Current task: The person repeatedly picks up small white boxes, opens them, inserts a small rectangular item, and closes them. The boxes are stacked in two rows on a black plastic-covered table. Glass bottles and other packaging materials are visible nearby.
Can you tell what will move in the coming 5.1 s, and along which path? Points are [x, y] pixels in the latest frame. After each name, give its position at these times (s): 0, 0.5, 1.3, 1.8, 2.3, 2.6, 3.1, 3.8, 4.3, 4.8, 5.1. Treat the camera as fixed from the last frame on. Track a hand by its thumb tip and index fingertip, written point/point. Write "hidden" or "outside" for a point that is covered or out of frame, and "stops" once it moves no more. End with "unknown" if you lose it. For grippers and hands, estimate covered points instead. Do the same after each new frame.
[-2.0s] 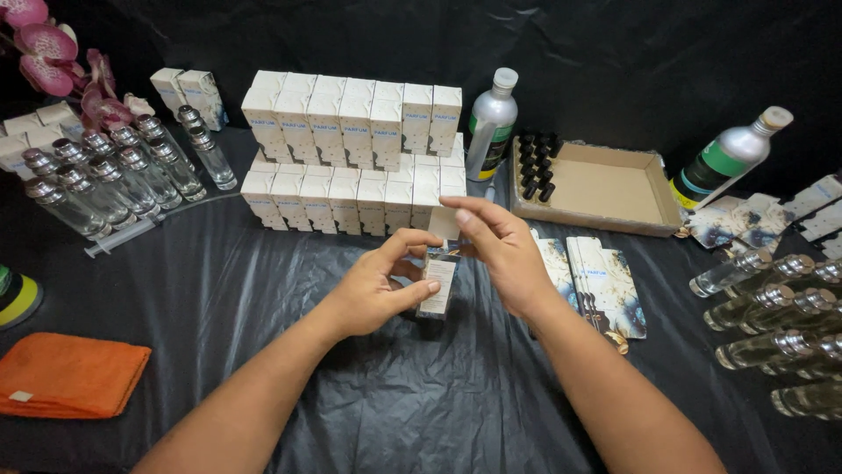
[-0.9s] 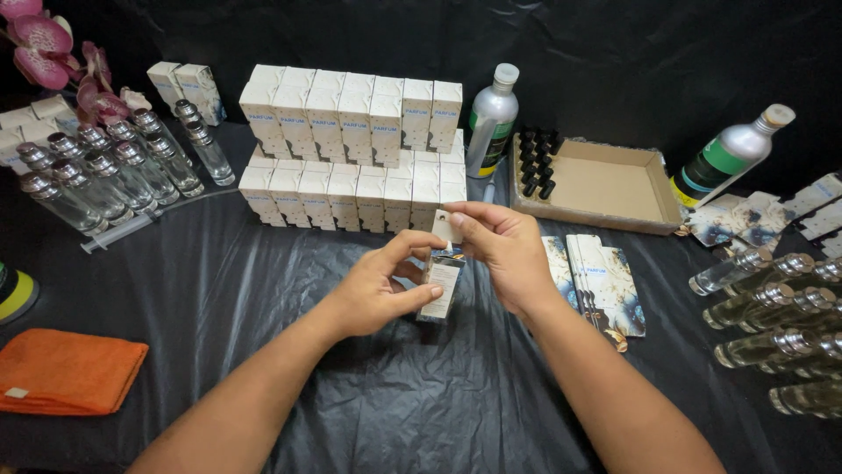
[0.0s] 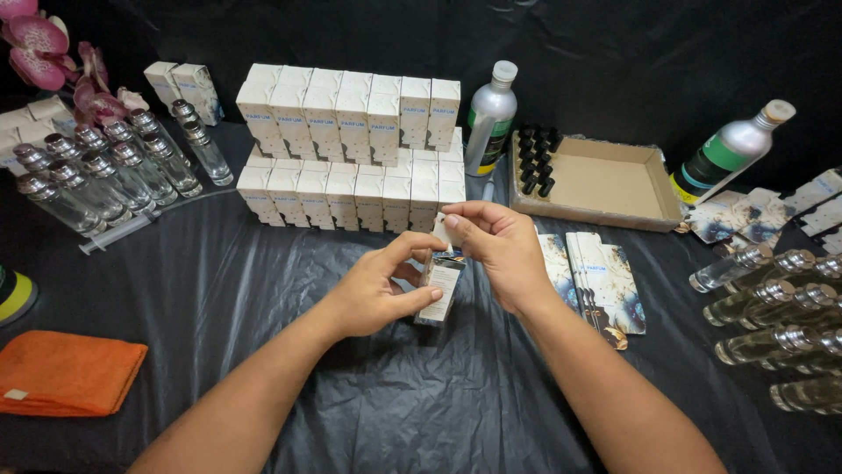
small white perfume box: [439, 282] [441, 283] [445, 284] [441, 281] [442, 282] [444, 284] [439, 278] [427, 264] [430, 253] [429, 249] [428, 245]
left hand: [436, 293]/[442, 249] [438, 295]/[444, 251] [441, 295]/[449, 250] [436, 293]/[443, 247] [438, 293]/[444, 249] [439, 294]/[448, 249] [435, 288]/[442, 243] [424, 281]/[433, 223] [422, 273]/[413, 198] [417, 268]/[401, 193] [418, 266]/[401, 192]
right hand: [447, 220]/[445, 208] [443, 222]/[443, 209] [439, 220]/[441, 209] [448, 217]/[442, 204] [443, 218]/[443, 206] [442, 219]/[446, 206] [447, 214]/[441, 202] [437, 239]/[445, 185] [473, 208]/[472, 167] [581, 146]/[583, 128] [566, 147]/[565, 129]

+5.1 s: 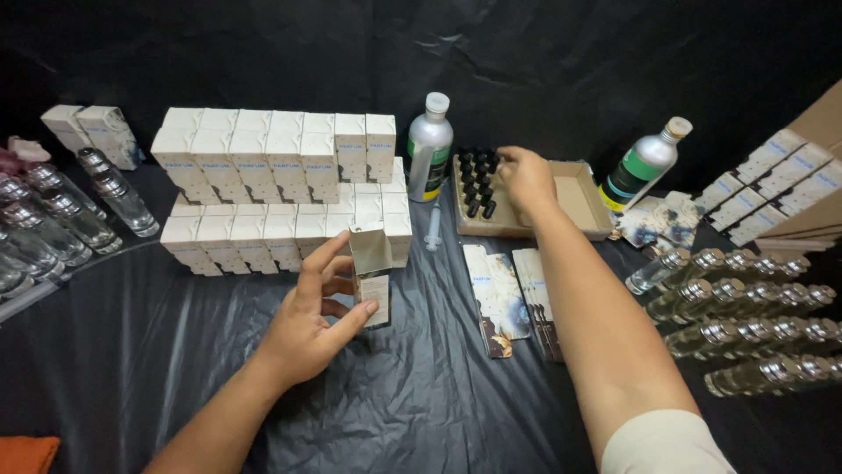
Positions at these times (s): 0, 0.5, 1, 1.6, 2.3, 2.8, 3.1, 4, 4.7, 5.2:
small white perfume box: [374, 284] [368, 277] [372, 294] [368, 287] [366, 293] [368, 293] [368, 292] [364, 275] [353, 246] [355, 180]
small perfume vial with black cap: [500, 165] [510, 154] [388, 246] [367, 259] hidden hidden hidden hidden hidden hidden
left hand: [365, 307]/[340, 233] [360, 298]/[333, 225] [370, 313]/[353, 242] [369, 303]/[357, 249] [364, 302]/[358, 243] [366, 304]/[357, 251] [366, 301]/[346, 251] [344, 278]/[356, 245] [362, 297]/[331, 248] [239, 229]/[218, 197]
right hand: [503, 168]/[500, 151] [524, 141]/[531, 132] [399, 229]/[402, 201] [367, 265]/[371, 238] [367, 280]/[369, 253] [374, 246]/[366, 234] [374, 251]/[364, 245] [375, 263]/[367, 235] [346, 285]/[368, 197] [344, 206]/[363, 160]

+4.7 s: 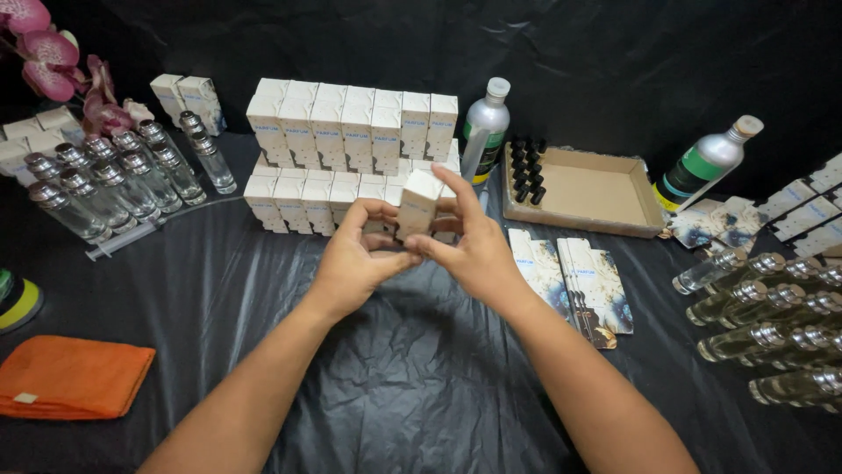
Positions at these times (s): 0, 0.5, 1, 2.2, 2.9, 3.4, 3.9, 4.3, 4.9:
small white perfume box: [417, 211] [420, 152] [415, 146] stops
left hand: [420, 259]/[394, 213] [323, 184]/[306, 155] [246, 141]/[225, 122] [269, 132]/[252, 122] [270, 131]/[254, 123] [272, 147]/[266, 138] [385, 192]/[374, 180] [391, 190]/[375, 175] [393, 192]/[381, 177]
right hand: [410, 243]/[436, 165] [409, 175]/[429, 135] [409, 171]/[427, 134] [413, 166]/[431, 139] [416, 165]/[431, 139] [401, 167]/[418, 166] [447, 245]/[461, 249] [469, 273]/[480, 278] [473, 276]/[481, 280]

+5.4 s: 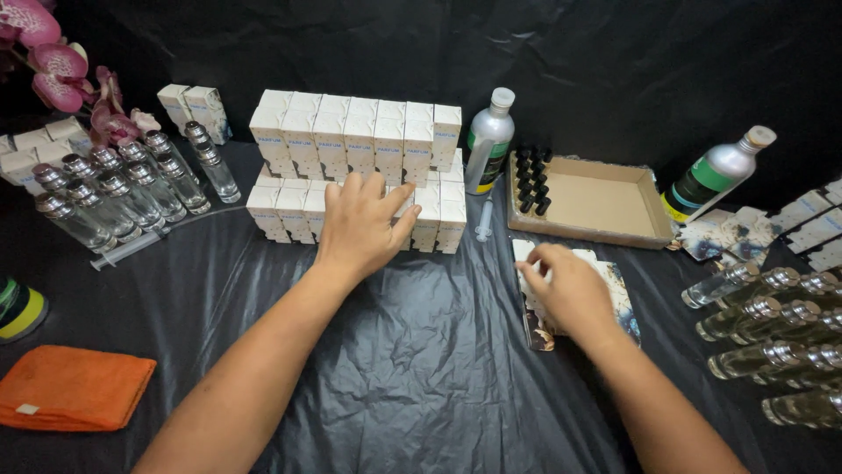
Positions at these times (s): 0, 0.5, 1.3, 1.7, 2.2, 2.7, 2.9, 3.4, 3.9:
white patterned folding perfume carton: [616, 300] [616, 300] [599, 302] [600, 304] [601, 307] [557, 283] [475, 268] [425, 266] [435, 265]
left hand: [418, 209]/[408, 191] [386, 166]/[394, 143] [387, 196]/[381, 191] [389, 197]/[382, 187] [393, 228]/[384, 222] [432, 283]/[440, 277] [439, 282]/[444, 250] [408, 252]/[423, 242] [442, 312]/[438, 260]
right hand: [522, 267]/[531, 266] [586, 264]/[607, 253] [589, 280]/[611, 266] [583, 293]/[610, 269] [591, 299]/[618, 252] [578, 258]/[581, 243] [506, 237]/[512, 225] [446, 246]/[446, 227] [443, 240]/[469, 221]

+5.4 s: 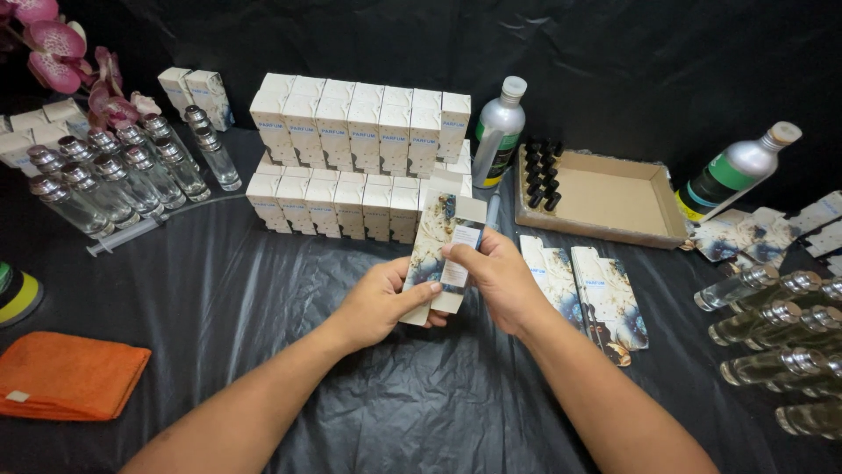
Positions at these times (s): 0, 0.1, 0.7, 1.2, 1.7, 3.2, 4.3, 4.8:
right hand: [442, 248]/[440, 238] [448, 242]/[445, 232] [436, 255]/[434, 243] [426, 262]/[426, 247] [445, 239]/[443, 227] [442, 245]/[441, 237] [459, 231]/[459, 224] [444, 253]/[442, 242]

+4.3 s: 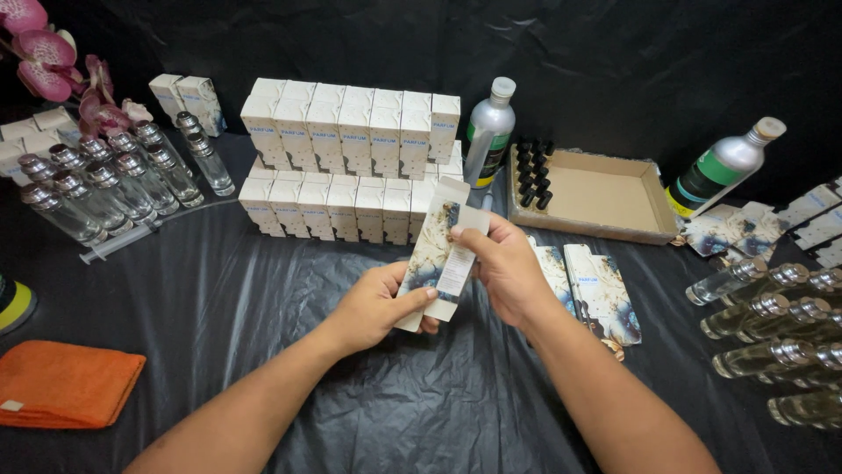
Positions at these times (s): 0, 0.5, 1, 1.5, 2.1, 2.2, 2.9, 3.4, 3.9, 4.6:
white patterned folding perfume carton: [442, 257] [438, 252] [442, 243] [422, 250] [411, 294] [412, 294] [424, 275] [433, 294] [440, 300] [442, 303]
left hand: [440, 292]/[438, 293] [438, 285]/[436, 287] [435, 293]/[428, 266] [391, 246]/[391, 231] [390, 251]/[394, 246] [388, 242]/[398, 242] [425, 299]/[424, 236] [434, 311]/[436, 253] [442, 320]/[443, 261] [444, 322]/[448, 261]
right hand: [450, 231]/[450, 224] [435, 253]/[434, 242] [457, 217]/[456, 208] [420, 271]/[426, 213] [422, 314]/[409, 251] [422, 316]/[409, 261] [438, 277]/[443, 224] [449, 226]/[439, 219] [448, 236]/[447, 223] [446, 237]/[444, 222]

